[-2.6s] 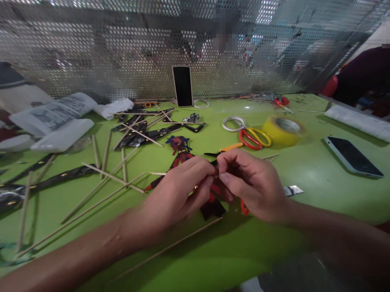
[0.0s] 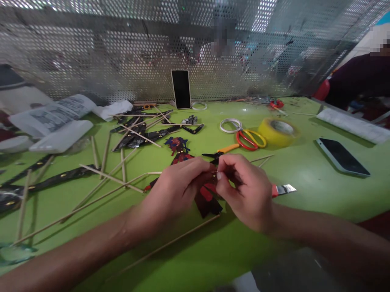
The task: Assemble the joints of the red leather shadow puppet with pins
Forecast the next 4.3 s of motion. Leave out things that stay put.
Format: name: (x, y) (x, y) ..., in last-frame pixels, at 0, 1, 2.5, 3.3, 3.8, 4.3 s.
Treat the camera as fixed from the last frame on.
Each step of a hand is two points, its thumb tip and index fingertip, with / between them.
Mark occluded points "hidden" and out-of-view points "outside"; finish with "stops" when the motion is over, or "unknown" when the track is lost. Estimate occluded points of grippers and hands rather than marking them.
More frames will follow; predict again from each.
red leather shadow puppet: (191, 166) (190, 167) (191, 174) (182, 159) (185, 157) (184, 163)
thin bamboo control rod: (182, 174) (171, 174) (176, 175) (177, 174) (175, 169) (169, 173)
left hand: (204, 175)/(209, 182) (202, 171)/(205, 180) (204, 185)/(208, 183) (209, 182)/(209, 178) (206, 181)/(206, 174) (198, 177)/(207, 168)
right hand: (218, 172)/(219, 172) (213, 171)/(214, 173) (212, 180)/(214, 181) (213, 175)/(212, 173) (212, 163)/(215, 164) (224, 143)/(227, 141)

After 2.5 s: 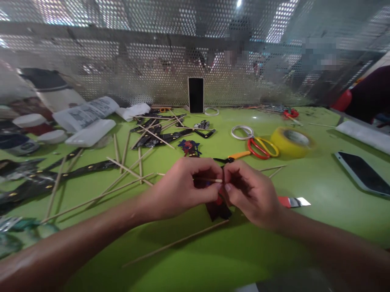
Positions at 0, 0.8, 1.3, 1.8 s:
red leather shadow puppet: (205, 178) (196, 163) (197, 161) (196, 166)
thin bamboo control rod: (191, 178) (190, 177) (187, 172) (181, 175)
left hand: (217, 189)/(221, 188) (221, 187)/(221, 183) (217, 186)/(217, 179) (210, 181)/(218, 174)
right hand: (225, 186)/(227, 187) (225, 181)/(224, 179) (224, 169)/(226, 170) (236, 151)/(239, 149)

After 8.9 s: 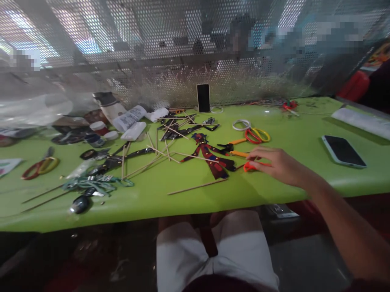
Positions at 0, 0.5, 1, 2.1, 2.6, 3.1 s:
right hand: (249, 162)/(247, 162) (228, 159)/(226, 161) (229, 163)/(227, 164) (235, 144)/(234, 144) (240, 135)/(240, 132) (238, 136)/(240, 135)

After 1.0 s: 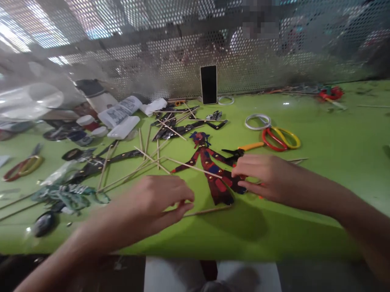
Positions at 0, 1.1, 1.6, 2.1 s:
left hand: (185, 210)/(187, 208) (176, 201)/(178, 196) unknown
right hand: (238, 183)/(235, 182) (249, 156)/(248, 153) (258, 139)/(257, 134) (255, 141)/(256, 138)

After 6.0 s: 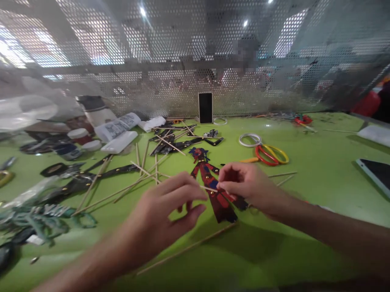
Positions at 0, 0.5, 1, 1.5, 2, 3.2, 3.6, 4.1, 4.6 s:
thin bamboo control rod: (188, 183) (192, 178) (189, 181) (190, 182) (187, 182) (194, 189) (195, 190) (191, 191) (191, 189)
left hand: (203, 206)/(208, 201) (214, 183)/(219, 183) (212, 185)/(218, 189) (213, 190)/(219, 191) (214, 190)/(214, 193) (215, 198)/(219, 205) (218, 198)/(221, 205) (220, 199)/(222, 203) (219, 198)/(221, 202)
right hand: (216, 187)/(222, 185) (218, 178)/(226, 176) (217, 189)/(218, 182) (219, 193)/(217, 191) (229, 185)/(231, 185) (231, 195)/(231, 200) (232, 197)/(232, 201) (230, 195)/(230, 203) (229, 195)/(230, 200)

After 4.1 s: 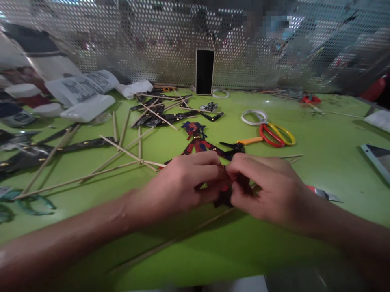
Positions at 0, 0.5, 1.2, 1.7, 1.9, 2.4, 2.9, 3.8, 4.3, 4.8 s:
red leather shadow puppet: (207, 159) (206, 160) (210, 163) (210, 163) (209, 163) (209, 162) (202, 151) stops
thin bamboo control rod: (185, 172) (184, 170) (190, 171) (193, 171) (193, 171) (190, 169) (188, 174) (186, 180) (185, 182) (182, 180)
left hand: (221, 182)/(224, 187) (220, 182)/(222, 185) (224, 173)/(226, 185) (229, 172)/(229, 184) (228, 171)/(227, 184) (224, 171)/(227, 180) (231, 184)/(235, 189) (225, 185)/(234, 185) (223, 185)/(233, 196) (214, 185)/(225, 196)
right hand: (235, 179)/(237, 188) (233, 178)/(236, 184) (236, 174)/(241, 181) (238, 174)/(243, 179) (237, 174)/(242, 179) (237, 167)/(238, 169) (247, 172)/(246, 176) (241, 179)/(245, 186) (237, 184)/(238, 187) (237, 185)/(237, 190)

